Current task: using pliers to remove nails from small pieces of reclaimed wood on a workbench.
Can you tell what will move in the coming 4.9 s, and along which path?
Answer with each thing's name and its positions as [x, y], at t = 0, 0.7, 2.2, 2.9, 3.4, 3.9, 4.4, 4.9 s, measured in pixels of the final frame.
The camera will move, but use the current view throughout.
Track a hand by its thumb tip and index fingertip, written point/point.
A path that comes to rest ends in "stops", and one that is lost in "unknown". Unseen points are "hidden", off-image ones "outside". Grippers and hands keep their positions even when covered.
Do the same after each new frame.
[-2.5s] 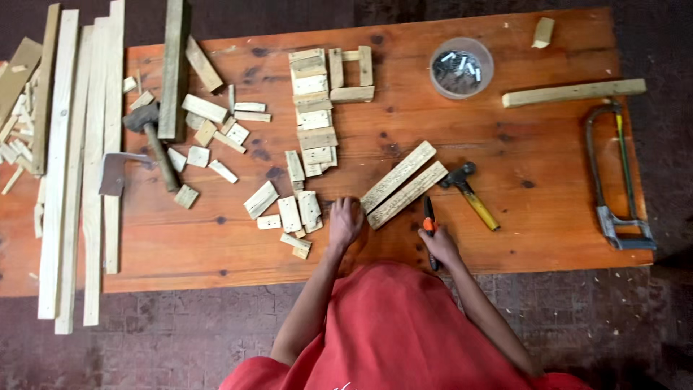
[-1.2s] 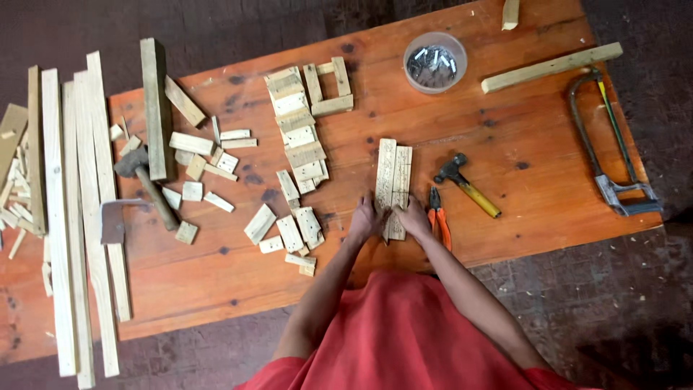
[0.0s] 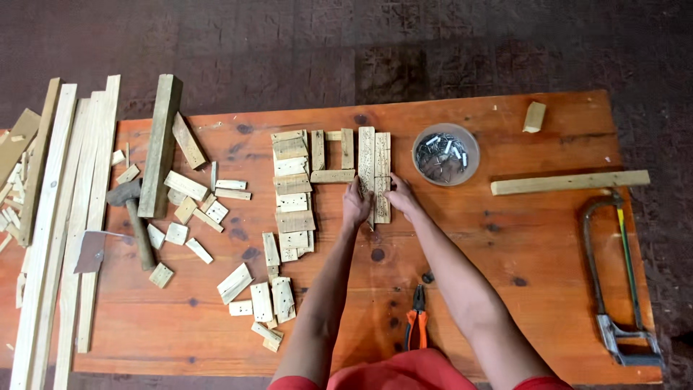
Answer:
pair of wooden strips: [375, 175] [370, 170] [375, 159] stops
panel of nailed wooden slats: [292, 195] [292, 195] [290, 194] [290, 215] [328, 277] [357, 283] [365, 272] [366, 274]
small narrow wooden slat: [288, 135] [288, 135] [288, 135] [283, 154] [325, 212] [362, 217] [370, 207] [371, 210]
left hand: [372, 194]/[359, 176] [370, 196]/[362, 184] [285, 219]/[268, 205] [283, 252]/[264, 231] [324, 320]/[302, 290] [352, 326]/[334, 293] [357, 306]/[342, 281] [392, 301]/[356, 262]
right hand: [383, 196]/[391, 173] [374, 195]/[384, 171] [283, 218]/[306, 206] [298, 257]/[305, 229] [342, 322]/[346, 291] [366, 332]/[374, 300] [373, 314]/[380, 287] [399, 336]/[421, 321]

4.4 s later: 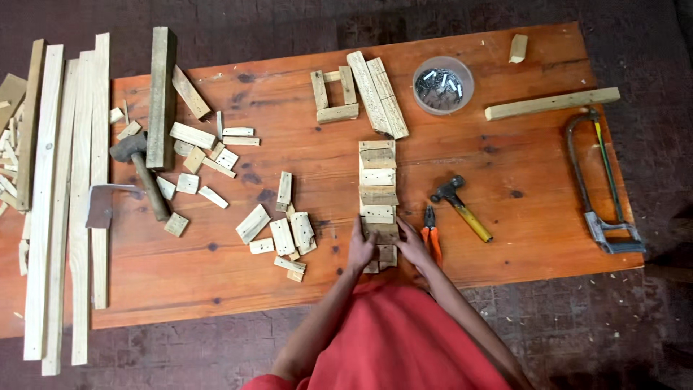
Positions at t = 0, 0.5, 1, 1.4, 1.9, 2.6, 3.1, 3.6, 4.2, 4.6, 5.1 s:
orange-handled pliers: [430, 232] [433, 232] [434, 225] [431, 214] [427, 199] [418, 191] [422, 187] [432, 184] [434, 183] [449, 176] [459, 174]
panel of nailed wooden slats: [378, 206] [384, 204] [383, 215] [377, 225] [373, 226] [371, 221] [369, 222] [384, 223] [378, 217] stops
small narrow wooden slat: [377, 145] [380, 146] [390, 159] [402, 175] [398, 174] hidden hidden [401, 177] hidden hidden hidden
left hand: [377, 230]/[359, 212] [411, 219]/[373, 187] [397, 238]/[375, 200] [393, 250]/[375, 209] [417, 208]/[398, 174] [420, 203]/[402, 171] [418, 208]/[401, 174] [412, 196]/[403, 177] [416, 166]/[414, 167] [423, 130]/[424, 130] [440, 98]/[438, 97]
right hand: [391, 239]/[395, 215] [419, 252]/[437, 238] [430, 240]/[433, 236] [420, 236]/[429, 231] [423, 221]/[431, 214] [414, 211]/[424, 209] [423, 206]/[430, 203] [430, 201]/[434, 203] [432, 196]/[436, 199] [448, 187]/[445, 190] [459, 187]/[456, 188]

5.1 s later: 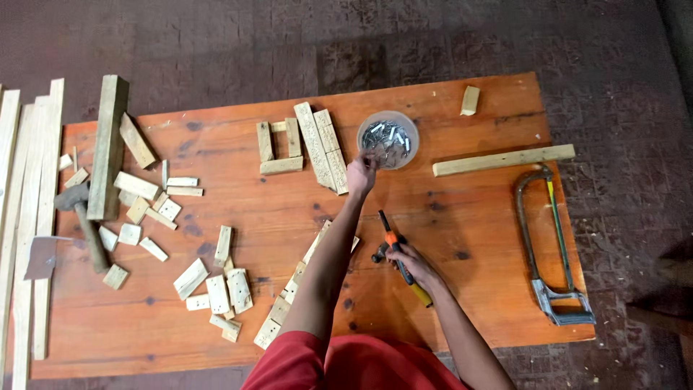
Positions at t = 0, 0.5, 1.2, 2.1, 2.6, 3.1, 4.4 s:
orange-handled pliers: [392, 238] [368, 245] [355, 245] [350, 239] [351, 237] [350, 234] [345, 233]
left hand: [374, 159]/[374, 157] [323, 220]/[316, 217] [344, 248]/[321, 240] stops
right hand: [387, 255]/[387, 255] [364, 261]/[366, 258] [360, 268]/[367, 259] [360, 260]/[362, 249] [362, 256]/[365, 245] [364, 247]/[362, 238] [360, 243]/[360, 235]

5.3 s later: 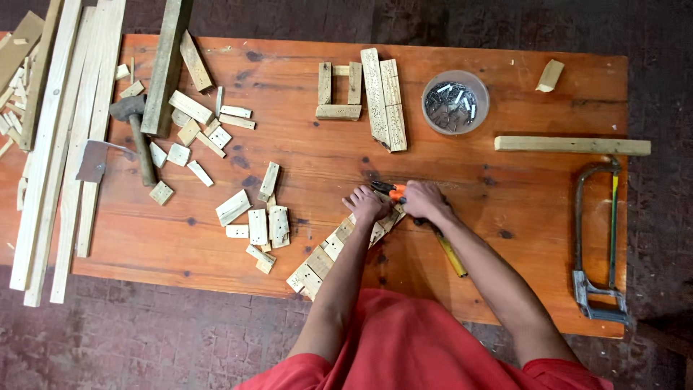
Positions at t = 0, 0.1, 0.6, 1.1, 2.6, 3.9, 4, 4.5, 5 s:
orange-handled pliers: [396, 193] [395, 193] [402, 193] [396, 192] [430, 180] [429, 207] [426, 207] [418, 197] [362, 220]
panel of nailed wooden slats: [344, 242] [344, 241] [345, 241] [344, 240] [351, 240] [362, 234] [353, 234] [348, 240] [348, 240]
small narrow wooden slat: hidden hidden hidden hidden hidden [398, 197] [399, 196] [383, 194] [287, 184]
left hand: [393, 201]/[366, 191] [391, 201]/[367, 191] [394, 197]/[367, 190] [390, 200]/[367, 190] [412, 168]/[412, 167] [387, 168]/[388, 167] [385, 180]/[385, 178] [373, 190]/[369, 186] [283, 194]/[280, 194]
right hand: [408, 206]/[410, 204] [408, 205]/[410, 202] [409, 207]/[412, 204] [407, 205]/[408, 203] [425, 194]/[427, 196] [419, 222]/[420, 220] [414, 220]/[417, 219] [405, 213]/[403, 202] [351, 237]/[348, 227]

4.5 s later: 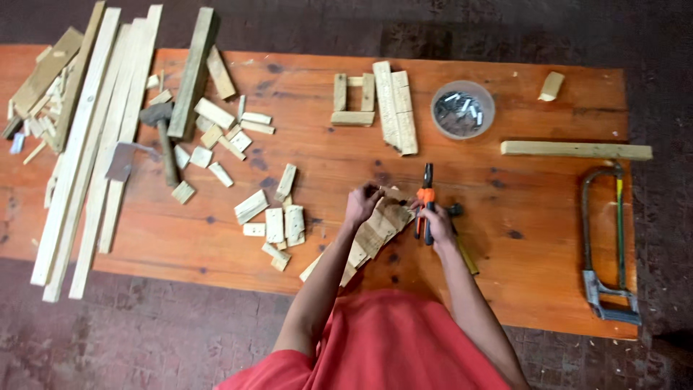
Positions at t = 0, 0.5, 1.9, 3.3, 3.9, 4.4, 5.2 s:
orange-handled pliers: [427, 196] [374, 216] [410, 234] [406, 231] [408, 231] [410, 222] [410, 221]
small narrow wooden slat: [393, 195] [302, 186] stops
left hand: [383, 191]/[380, 189] [297, 196]/[294, 197] [396, 247]/[385, 207] [396, 240]/[388, 207] [397, 239]/[389, 208] [399, 241]/[389, 210] [399, 209]/[399, 209]
right hand: [415, 211]/[412, 201] [363, 232]/[361, 223] [402, 253]/[412, 246] [399, 250]/[420, 235] [401, 247]/[421, 235] [402, 238]/[421, 230] [406, 233]/[412, 237]

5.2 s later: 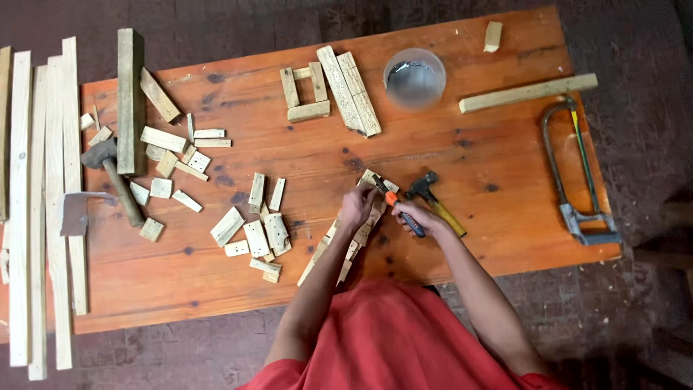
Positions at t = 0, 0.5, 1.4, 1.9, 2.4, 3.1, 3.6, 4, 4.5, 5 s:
orange-handled pliers: [392, 199] [423, 180] [418, 190] [393, 199] [387, 198] [378, 193] stops
left hand: [378, 190]/[378, 190] [389, 139]/[387, 145] [371, 140]/[369, 139] [377, 205]/[352, 191] [375, 205]/[350, 194] [376, 204]/[349, 194] [380, 207]/[349, 192] [364, 205]/[350, 195] [374, 207]/[351, 197] [381, 205]/[349, 195]
right hand: [391, 212]/[398, 214] [423, 193]/[423, 197] [418, 211]/[417, 210] [396, 219]/[406, 201] [393, 219]/[401, 194] [387, 210]/[389, 184] [386, 212]/[388, 187] [386, 212]/[389, 191] [383, 211]/[389, 191] [395, 202]/[388, 182]

